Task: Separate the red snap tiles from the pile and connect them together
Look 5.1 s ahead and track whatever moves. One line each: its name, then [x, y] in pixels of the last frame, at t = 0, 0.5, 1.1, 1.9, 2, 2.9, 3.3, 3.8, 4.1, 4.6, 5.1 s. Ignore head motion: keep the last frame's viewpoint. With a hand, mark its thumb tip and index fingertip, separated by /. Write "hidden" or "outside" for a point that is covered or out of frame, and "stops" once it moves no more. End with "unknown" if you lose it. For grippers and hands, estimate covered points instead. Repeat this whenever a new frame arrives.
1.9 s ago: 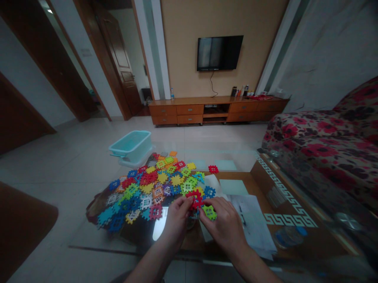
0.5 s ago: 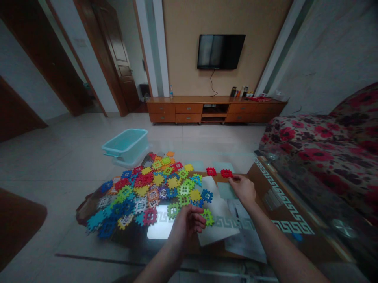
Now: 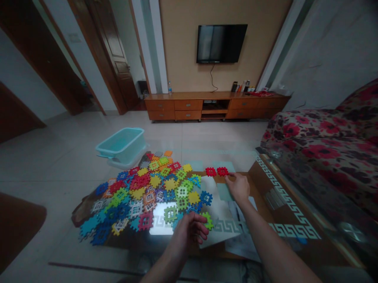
left hand: [195, 211]/[203, 222] [196, 214]/[205, 224] [196, 214]/[205, 224] [197, 218]/[207, 227] [198, 218]/[207, 227] [199, 220]/[208, 229] stops

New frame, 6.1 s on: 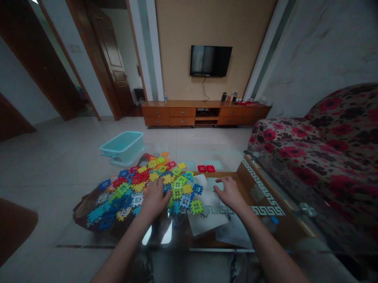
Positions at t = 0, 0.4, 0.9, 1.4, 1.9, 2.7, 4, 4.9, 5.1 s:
red snap tile: hidden hidden hidden hidden [183, 194] [201, 191] [200, 192] [200, 192] [203, 193]
red snap tile: hidden hidden hidden hidden hidden hidden hidden [144, 183] [165, 189]
left hand: [169, 189]/[166, 182] [152, 186]/[147, 180] [151, 188]/[145, 183] [153, 185]/[151, 178] [182, 195]/[177, 189] [151, 188]/[149, 183] [147, 190]/[145, 181] [146, 181]/[145, 177] [166, 187]/[164, 185]
right hand: [217, 186]/[217, 182] [207, 201]/[205, 195] [204, 202]/[202, 191] [202, 204]/[199, 192] [188, 203]/[188, 201] [200, 187]/[199, 189] [199, 188]/[198, 190] [198, 190]/[197, 191] [199, 192]/[200, 191]

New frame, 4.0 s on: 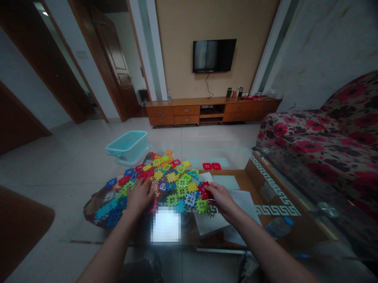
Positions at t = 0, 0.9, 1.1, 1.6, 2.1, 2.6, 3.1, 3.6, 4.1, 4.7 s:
red snap tile: [205, 190] [205, 190] [208, 190] [201, 199] [198, 198] [196, 201] [192, 201] stops
red snap tile: hidden [148, 180] [169, 187] [185, 203] [189, 202] [194, 202] [191, 201] stops
left hand: [151, 188]/[150, 179] [150, 178]/[149, 175] [169, 184]/[167, 182] [189, 198]/[186, 197] [186, 196]/[191, 193] [193, 203]/[192, 201] [195, 204]/[187, 200] [193, 201]/[189, 198] [189, 197]/[190, 200] [186, 195]/[188, 195]
right hand: [204, 186]/[203, 188] [203, 187]/[202, 189] [203, 190]/[205, 189] [200, 197]/[200, 195] [200, 195]/[201, 192] [196, 199]/[197, 196] [197, 219]/[190, 195] [197, 212]/[191, 195] [195, 208]/[194, 188] [199, 207]/[196, 191]

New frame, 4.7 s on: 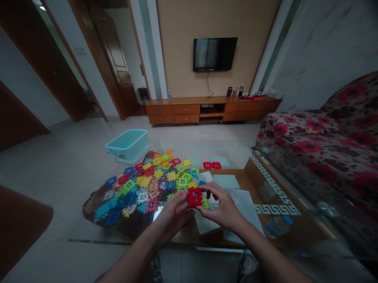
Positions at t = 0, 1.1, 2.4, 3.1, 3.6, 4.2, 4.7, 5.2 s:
red snap tile: [195, 197] [194, 199] [194, 205] [190, 196] [190, 195] [190, 195] [190, 195] [194, 190]
red snap tile: [194, 198] [193, 200] [193, 206] [190, 197] [190, 196] [190, 196] [190, 195] [194, 191]
left hand: [188, 194]/[189, 194] [189, 199]/[193, 196] [188, 217]/[192, 200] [185, 206]/[185, 194] stops
right hand: [200, 207]/[198, 190] [200, 209]/[195, 192] [200, 214]/[196, 198] [199, 206]/[198, 193] [199, 201]/[199, 197] [199, 200]/[199, 197] [200, 200]/[199, 196] [203, 195]/[202, 192]

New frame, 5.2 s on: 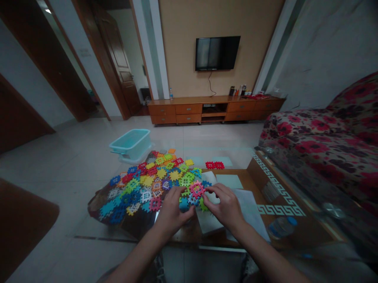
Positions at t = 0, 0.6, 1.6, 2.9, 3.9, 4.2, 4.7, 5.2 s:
red snap tile: [197, 189] [228, 165] stops
red snap tile: [197, 190] [228, 165] stops
left hand: [191, 206]/[189, 191] [208, 262]/[203, 245] [211, 255]/[200, 245] [211, 256]/[201, 245] [210, 256]/[202, 244] stops
right hand: [206, 195]/[205, 191] [233, 170]/[234, 169] stops

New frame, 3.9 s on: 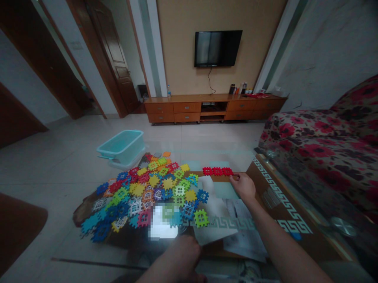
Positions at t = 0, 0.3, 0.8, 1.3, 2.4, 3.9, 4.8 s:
left hand: outside/[195, 268] outside/[196, 267] outside/[199, 269] outside/[198, 268] outside/[193, 268] [151, 191]/[146, 186] [152, 192]/[150, 184]
right hand: [232, 176]/[233, 176] [232, 176]/[233, 176] [231, 176]/[233, 175] [231, 176]/[233, 175] [243, 176]/[240, 179] [190, 216]/[192, 218] [197, 218]/[199, 219]

